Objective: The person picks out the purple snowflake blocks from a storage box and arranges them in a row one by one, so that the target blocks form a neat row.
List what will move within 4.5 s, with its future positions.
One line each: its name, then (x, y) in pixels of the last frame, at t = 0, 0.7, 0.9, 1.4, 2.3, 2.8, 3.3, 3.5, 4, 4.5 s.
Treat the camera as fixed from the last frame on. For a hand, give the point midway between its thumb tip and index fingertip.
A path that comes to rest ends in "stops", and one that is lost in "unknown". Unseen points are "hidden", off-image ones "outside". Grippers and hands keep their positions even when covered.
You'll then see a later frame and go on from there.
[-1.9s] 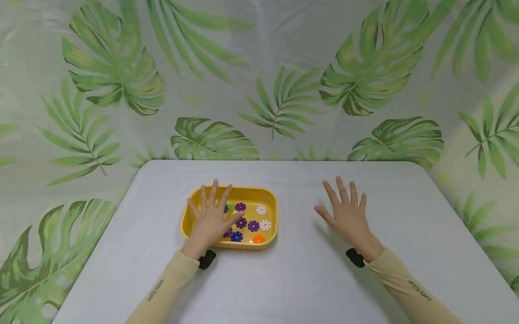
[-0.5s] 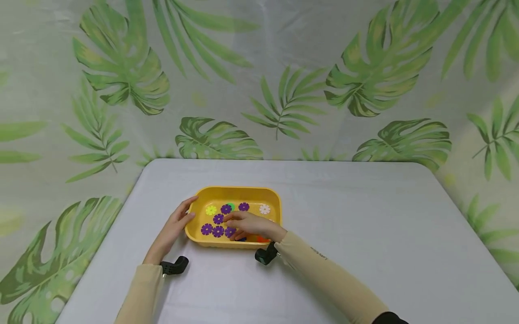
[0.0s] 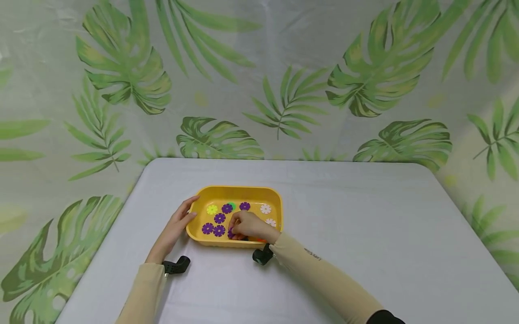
purple snowflake block: (232, 232) (272, 207) (291, 206) (297, 214) stops
purple snowflake block: (258, 226) (258, 226) (258, 226) (258, 226) (258, 226) (258, 226) (253, 225) (250, 223) (291, 206) (310, 215)
right hand: (235, 229) (276, 202) (296, 201) (301, 208) (252, 215) (255, 222) (254, 223) (252, 217) (295, 201) (315, 209)

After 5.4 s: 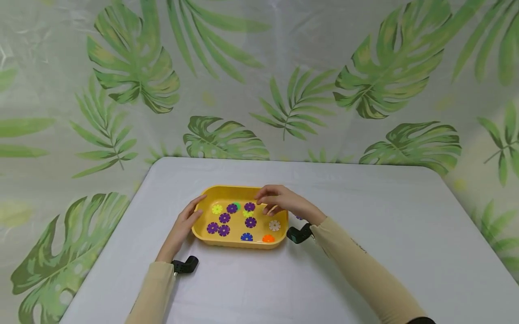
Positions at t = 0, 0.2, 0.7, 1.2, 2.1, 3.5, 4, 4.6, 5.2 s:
purple snowflake block: (251, 222) (251, 222) (251, 222) (249, 219) (308, 204) hidden (334, 218) stops
purple snowflake block: (224, 230) (224, 230) (224, 230) (224, 230) (224, 230) (224, 230) (224, 230) (224, 231) (234, 216)
right hand: (261, 199) (250, 206) (250, 219) (250, 217) (309, 200) (276, 198) (232, 214) (224, 228) (233, 211)

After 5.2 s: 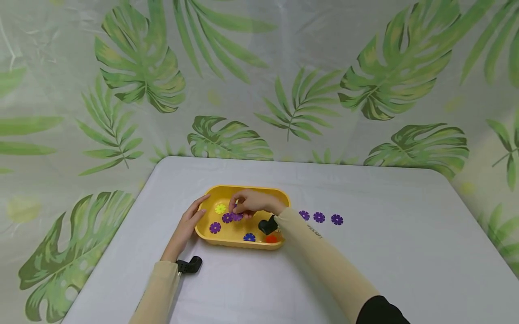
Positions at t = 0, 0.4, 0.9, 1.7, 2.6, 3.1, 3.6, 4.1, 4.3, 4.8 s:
purple snowflake block: (237, 216) (263, 200) (321, 205) (354, 221) stops
purple snowflake block: (252, 207) (252, 207) (252, 207) (252, 207) (252, 207) (252, 207) (254, 209) (260, 202) (270, 198) (324, 200)
right hand: (236, 211) (263, 196) (320, 200) (353, 214) (268, 193) (254, 205) (255, 209) (262, 199) (272, 197) (326, 198)

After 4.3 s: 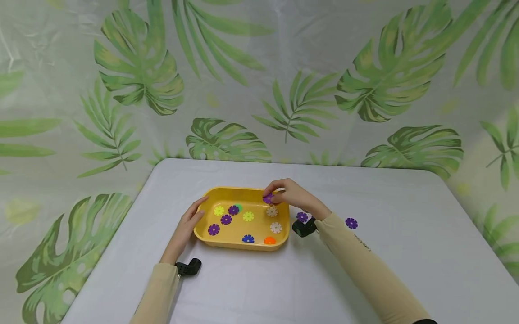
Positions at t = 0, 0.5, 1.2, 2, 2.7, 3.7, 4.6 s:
purple snowflake block: (268, 199) (322, 201) (370, 223) stops
purple snowflake block: (234, 211) (234, 211) (234, 211) (234, 211) (234, 211) (235, 212) (310, 194)
right hand: (270, 198) (324, 199) (370, 220) (312, 194) (244, 202) (237, 212) (310, 189)

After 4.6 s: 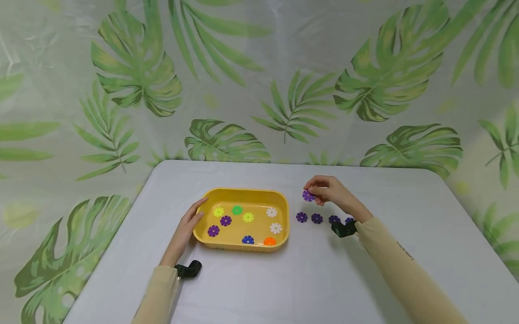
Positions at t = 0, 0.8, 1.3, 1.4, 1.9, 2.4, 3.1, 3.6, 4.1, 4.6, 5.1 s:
purple snowflake block: (309, 194) (385, 224) stops
purple snowflake block: (225, 221) (225, 221) (225, 221) (225, 221) (225, 221) (225, 221) (225, 221) (230, 221) (256, 208) (313, 203) (375, 217)
right hand: (309, 189) (386, 217) (374, 208) (364, 205) (292, 196) (240, 204) (226, 219) (231, 217) (257, 202) (313, 197) (375, 211)

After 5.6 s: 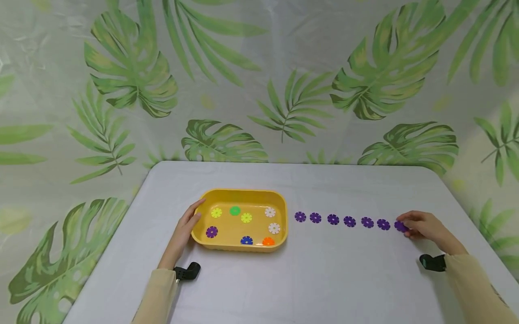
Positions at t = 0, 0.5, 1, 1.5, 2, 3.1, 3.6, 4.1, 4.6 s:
purple snowflake block: (212, 232) (212, 232) (212, 232) (212, 232) (212, 232) (244, 210) (301, 203) (365, 214) (411, 225)
right hand: (402, 220) (355, 203) (271, 204) (221, 217) (214, 224) (245, 206) (300, 199) (364, 208) (408, 220)

